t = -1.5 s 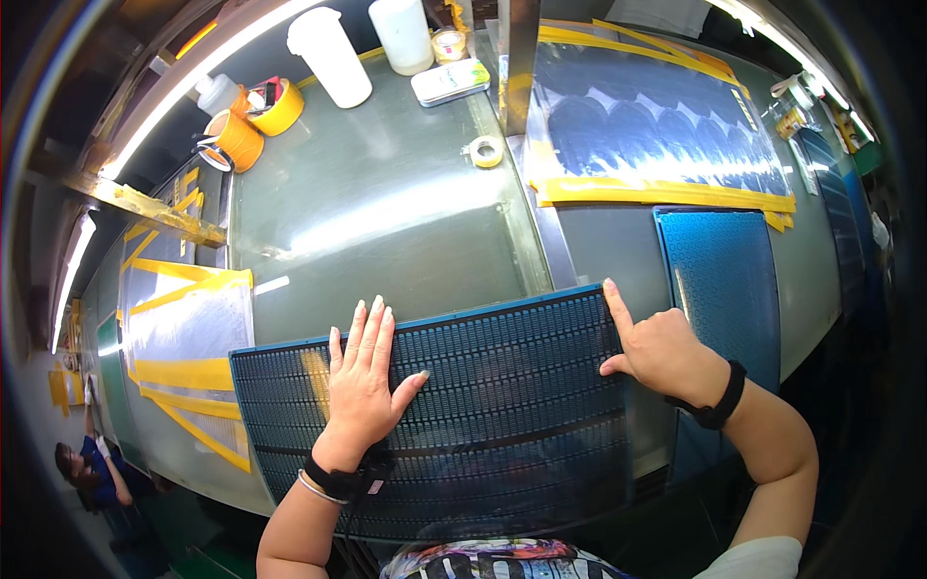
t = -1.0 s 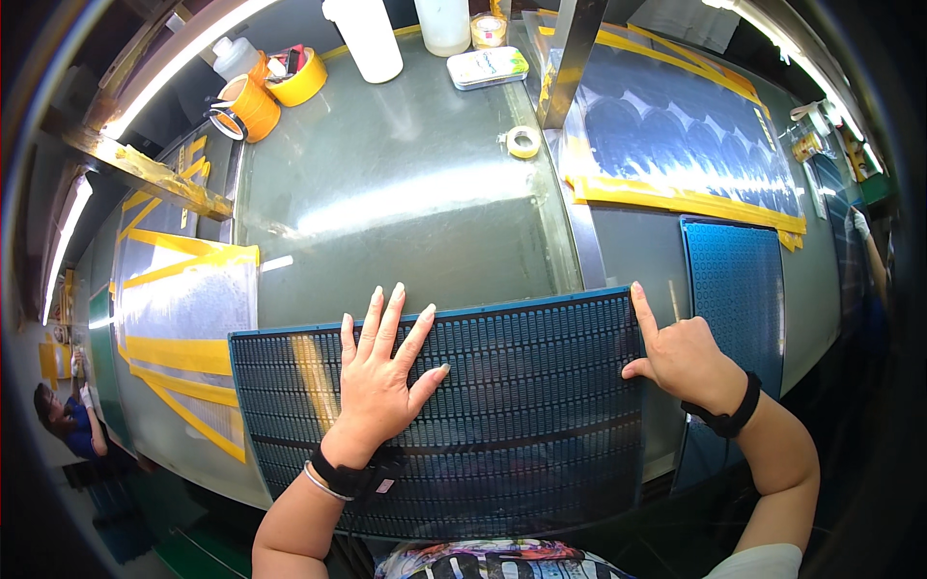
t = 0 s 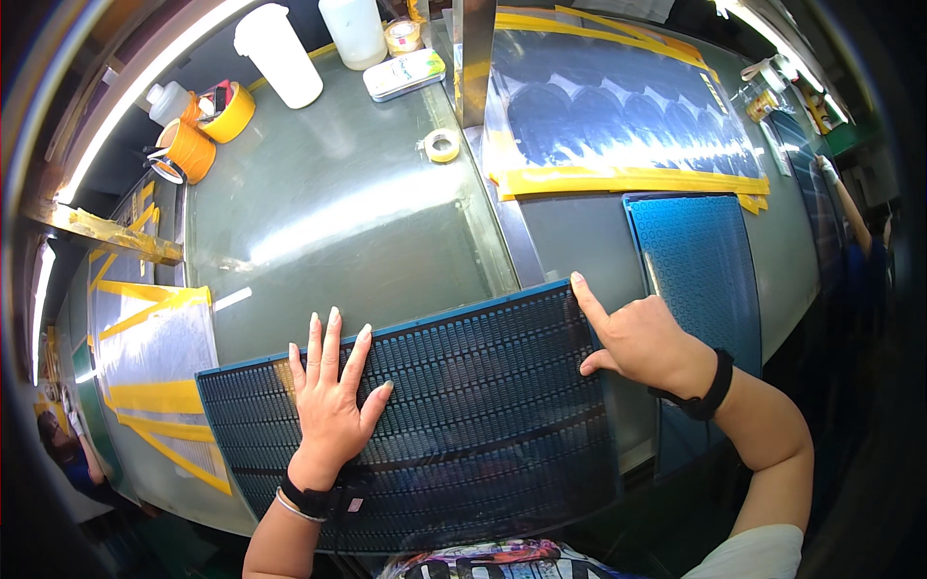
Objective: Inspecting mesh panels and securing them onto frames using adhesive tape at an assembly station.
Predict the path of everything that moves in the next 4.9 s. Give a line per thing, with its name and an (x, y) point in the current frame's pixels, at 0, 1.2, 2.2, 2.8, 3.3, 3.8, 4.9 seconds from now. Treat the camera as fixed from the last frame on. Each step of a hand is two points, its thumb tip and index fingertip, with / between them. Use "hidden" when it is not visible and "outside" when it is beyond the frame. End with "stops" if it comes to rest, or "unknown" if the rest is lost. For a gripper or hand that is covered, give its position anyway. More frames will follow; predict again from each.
left hand: (390, 385)/(366, 331) (490, 398)/(486, 335) (266, 380)/(219, 352) unknown
right hand: (587, 376)/(586, 279) (548, 396)/(514, 331) (570, 326)/(581, 258) (469, 370)/(492, 298) (449, 399)/(441, 327) (560, 286)/(592, 227) (534, 319)/(554, 260)

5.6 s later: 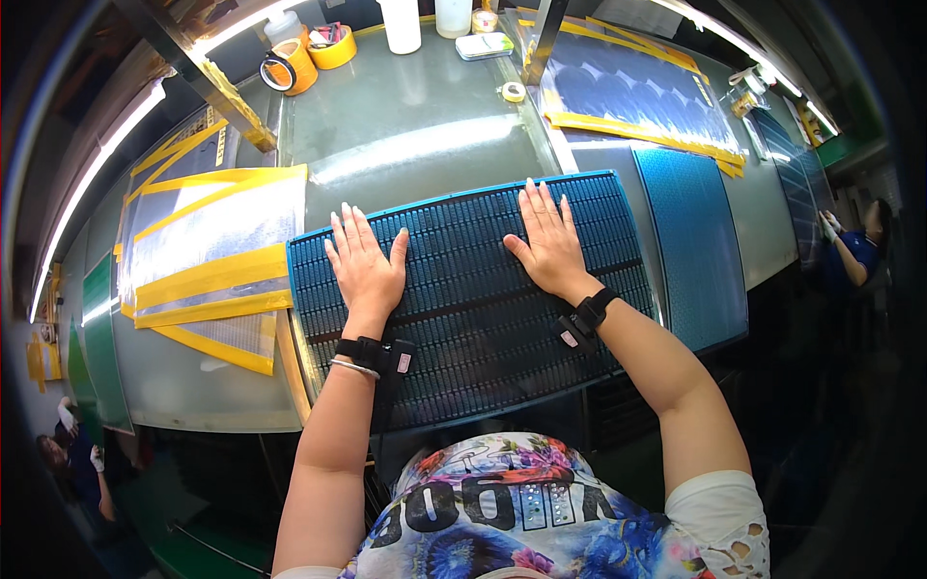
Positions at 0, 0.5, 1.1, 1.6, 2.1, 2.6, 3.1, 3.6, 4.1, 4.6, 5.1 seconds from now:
small roll of clear yellowish tape: (513, 93) (513, 93) (513, 93) (513, 93) (504, 97) (462, 265) (429, 314) (431, 308) (275, 262) (279, 262) (284, 262)
left hand: (401, 235)/(351, 209) (408, 234)/(357, 208) (219, 233)/(262, 216) (270, 82)/(305, 86) (397, 178)/(411, 180) (441, 272)/(460, 255) (440, 340)/(428, 327) (445, 331)/(435, 316) (302, 249)/(290, 266) stops
right hand: (506, 239)/(524, 192) (505, 239)/(523, 193) (657, 161)/(617, 138) (518, 74)/(517, 74) (501, 103)/(499, 102) (483, 276)/(464, 267) (450, 305)/(443, 305) (445, 306)/(448, 303) (618, 180)/(622, 189) (610, 188)/(616, 196) (609, 191)/(620, 192)

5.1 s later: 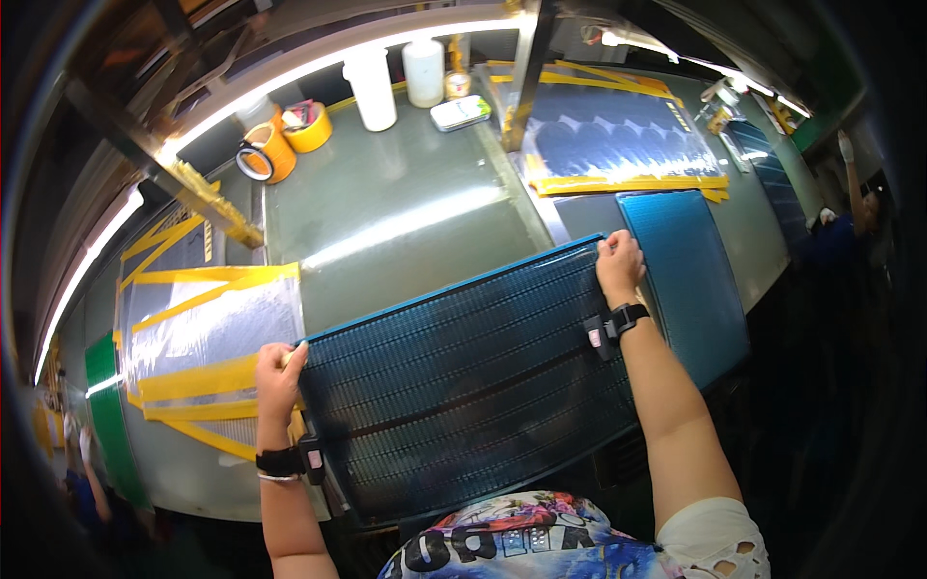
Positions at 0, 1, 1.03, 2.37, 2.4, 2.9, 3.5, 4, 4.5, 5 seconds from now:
small roll of clear yellowish tape: (288, 358) (282, 359) (282, 359) (293, 357) (292, 358) (290, 359) (282, 361) (283, 359) (281, 364) (309, 349)
left hand: (302, 351)/(294, 363) (299, 349)/(291, 364) (299, 349)/(291, 364) (305, 348)/(295, 350) (306, 348)/(296, 349) (312, 347)/(303, 353) (306, 351)/(305, 354) (304, 346)/(307, 358) (309, 354)/(310, 358) (326, 360)/(327, 354)
right hand: (600, 245)/(610, 243) (618, 240)/(626, 239) (618, 240)/(626, 239) (509, 268)/(531, 255) (480, 278)/(501, 263) (332, 337)/(338, 328) (325, 332)/(340, 317) (340, 333)/(344, 322) (336, 339)/(345, 321) (350, 383)/(333, 338)

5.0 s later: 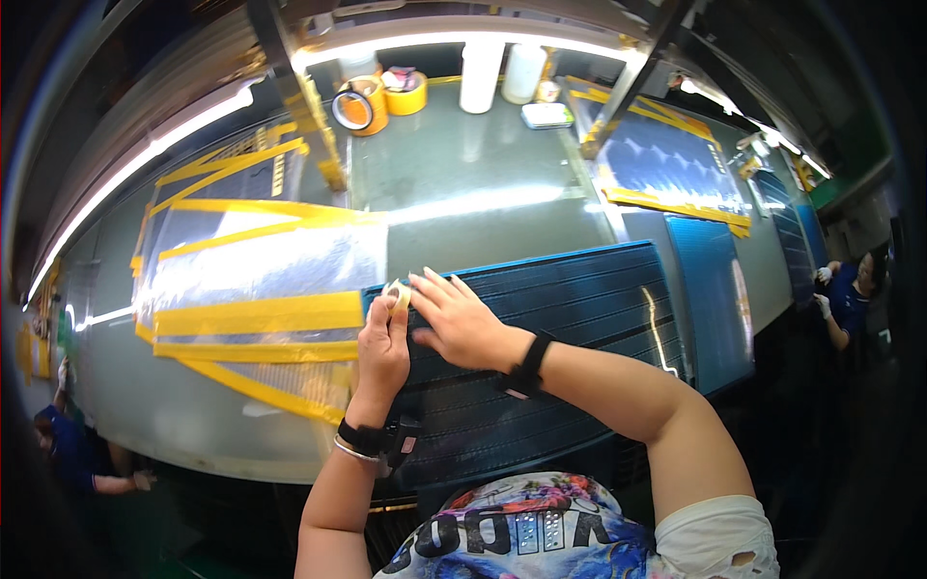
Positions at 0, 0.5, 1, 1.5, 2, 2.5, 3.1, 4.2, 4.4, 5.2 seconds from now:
small roll of clear yellowish tape: (395, 295) (394, 319) (370, 322) (360, 328) (364, 330) (361, 332) (371, 331) (367, 328) (367, 327) (485, 364)
left hand: (401, 312)/(400, 307) (405, 332)/(395, 317) (388, 333)/(369, 308) (379, 342)/(359, 313) (382, 345)/(359, 311) (381, 346)/(359, 313) (389, 347)/(367, 309) (385, 343)/(364, 308) (385, 343)/(364, 308) (487, 375)/(500, 371)
right hand: (416, 340)/(408, 293) (632, 305)/(651, 266) (645, 302)/(654, 260) (629, 335)/(624, 289) (631, 327)/(628, 279) (622, 335)/(612, 289) (625, 331)/(613, 289) (590, 332)/(577, 289) (597, 347)/(582, 304) (607, 354)/(599, 336)

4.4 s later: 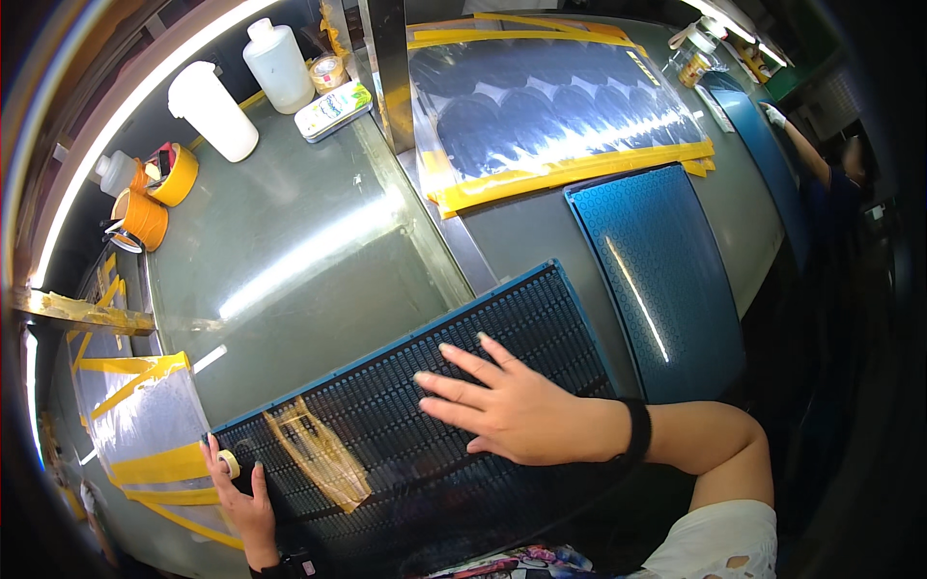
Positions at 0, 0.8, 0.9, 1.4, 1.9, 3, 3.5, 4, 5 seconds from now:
small roll of clear yellowish tape: (227, 463) (314, 513) (336, 531) (350, 544) (220, 487) (224, 472) (228, 473) (235, 468) (237, 465)
left hand: (252, 469)/(216, 447) (316, 527)/(338, 512) (344, 545)/(359, 536) (361, 565)/(364, 549) (224, 479)/(229, 489) (234, 462)/(232, 475) (233, 462)/(231, 470) (240, 458)/(231, 465) (246, 464)/(244, 461)
right hand: (472, 447)/(432, 399) (462, 489)/(445, 467) (420, 507)/(406, 488) (367, 520)/(368, 518) (547, 316)/(556, 322) (577, 278)/(587, 276) (590, 276)/(596, 273) (590, 274)/(596, 272) (270, 431)/(272, 427)

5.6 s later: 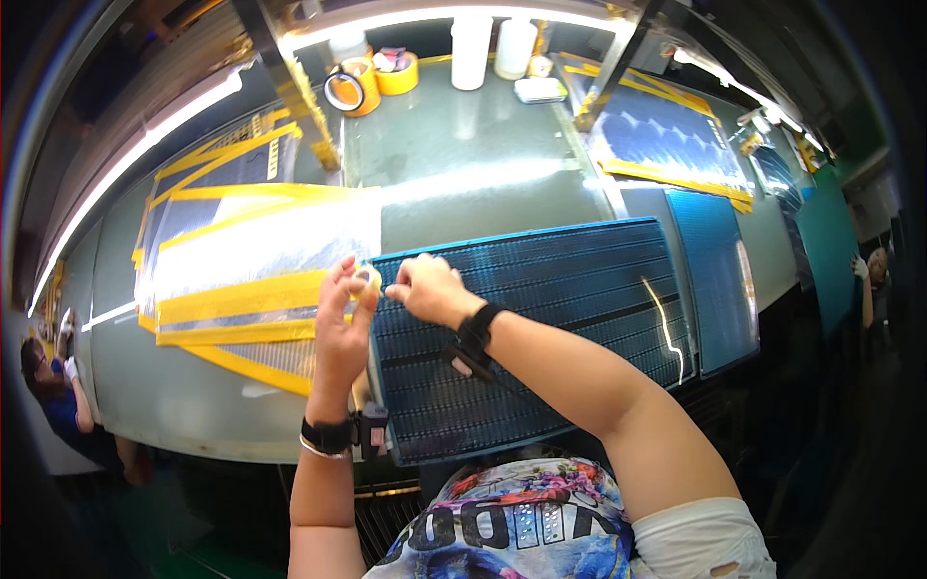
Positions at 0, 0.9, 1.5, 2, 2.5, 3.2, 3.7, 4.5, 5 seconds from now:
small roll of clear yellowish tape: (365, 281) (496, 376) (338, 345) (355, 340) (348, 341) (363, 343) (371, 336) (362, 317) (400, 301)
left hand: (372, 294)/(369, 289) (491, 390)/(498, 389) (362, 341)/(341, 355) (377, 332)/(356, 349) (367, 333)/(353, 346) (374, 336)/(364, 336) (383, 328)/(369, 327) (363, 330)/(360, 328) (407, 312)/(401, 304)
right hand: (389, 294)/(404, 290) (525, 348)/(509, 360) (663, 266)/(667, 272) (661, 269)/(667, 273) (663, 272)/(670, 275) (666, 269)/(674, 274) (413, 324)/(422, 315) (384, 314)/(400, 308) (619, 274)/(628, 231)

